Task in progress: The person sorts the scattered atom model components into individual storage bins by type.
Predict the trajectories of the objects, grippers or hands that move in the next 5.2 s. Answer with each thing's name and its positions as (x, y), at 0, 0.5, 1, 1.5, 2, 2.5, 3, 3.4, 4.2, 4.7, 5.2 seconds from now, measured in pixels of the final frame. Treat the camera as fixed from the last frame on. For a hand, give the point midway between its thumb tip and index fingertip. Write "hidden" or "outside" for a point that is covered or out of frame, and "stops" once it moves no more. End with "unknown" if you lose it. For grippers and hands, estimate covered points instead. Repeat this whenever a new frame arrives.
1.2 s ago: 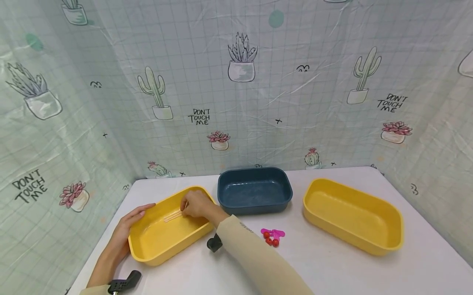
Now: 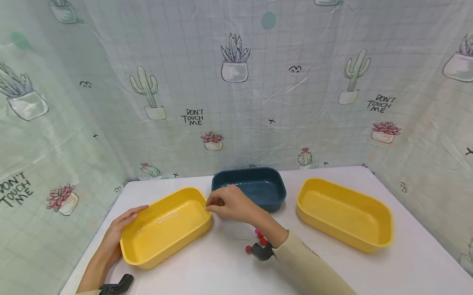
thin white stick: (241, 239) (241, 239) (241, 239) (241, 239) (241, 239) (238, 241) (239, 241) (238, 239) (231, 227) (206, 216) (183, 208)
right hand: (204, 210) (228, 223) (244, 230) (247, 234) (248, 236) (244, 240) (245, 239) (245, 234) (236, 226) (213, 215) (191, 209)

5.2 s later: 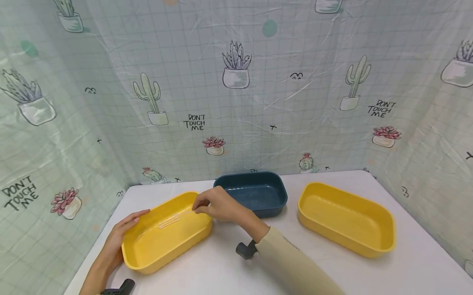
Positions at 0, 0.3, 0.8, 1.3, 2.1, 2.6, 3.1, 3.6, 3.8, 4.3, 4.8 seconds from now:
thin white stick: (185, 211) (174, 213) (167, 217) stops
right hand: (192, 213) (181, 212) (174, 216) (174, 219) (175, 222) (176, 221) (175, 220) (184, 217) (196, 216) (222, 216) (241, 222)

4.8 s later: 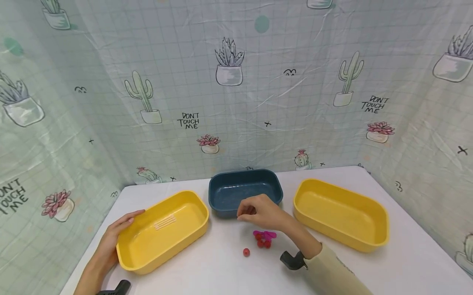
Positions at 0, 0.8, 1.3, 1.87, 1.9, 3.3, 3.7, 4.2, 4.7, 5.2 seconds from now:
left hand: (138, 213) (135, 214) (132, 203) (176, 200) (179, 201) (215, 203) (217, 197) stops
right hand: (236, 220) (267, 229) (266, 231) (264, 234) (264, 234) (266, 231) (266, 231) (266, 231) (267, 229) (266, 227)

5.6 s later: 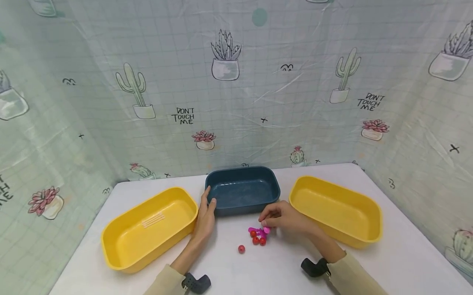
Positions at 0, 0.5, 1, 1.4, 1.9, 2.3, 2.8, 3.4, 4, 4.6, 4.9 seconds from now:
pink teardrop-shaped model piece: (266, 229) (255, 204) (241, 183) (232, 183) (226, 190) (223, 194) stops
right hand: (260, 222) (249, 199) (237, 177) (228, 178) (222, 186) (219, 191) (220, 193) (220, 194) (221, 190) (233, 183) (246, 195)

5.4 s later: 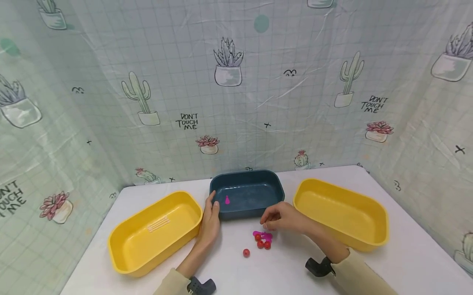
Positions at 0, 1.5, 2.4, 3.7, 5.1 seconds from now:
pink teardrop-shaped model piece: (268, 235) (268, 235) (268, 231) (251, 204) (236, 196)
right hand: (261, 226) (265, 233) (265, 227) (248, 199) (233, 193)

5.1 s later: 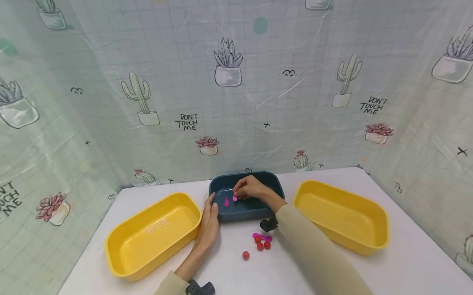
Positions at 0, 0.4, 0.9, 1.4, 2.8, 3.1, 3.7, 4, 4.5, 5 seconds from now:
right hand: (232, 194) (233, 197) (232, 198) (233, 198) (250, 209) (257, 223) (262, 236) (261, 237) stops

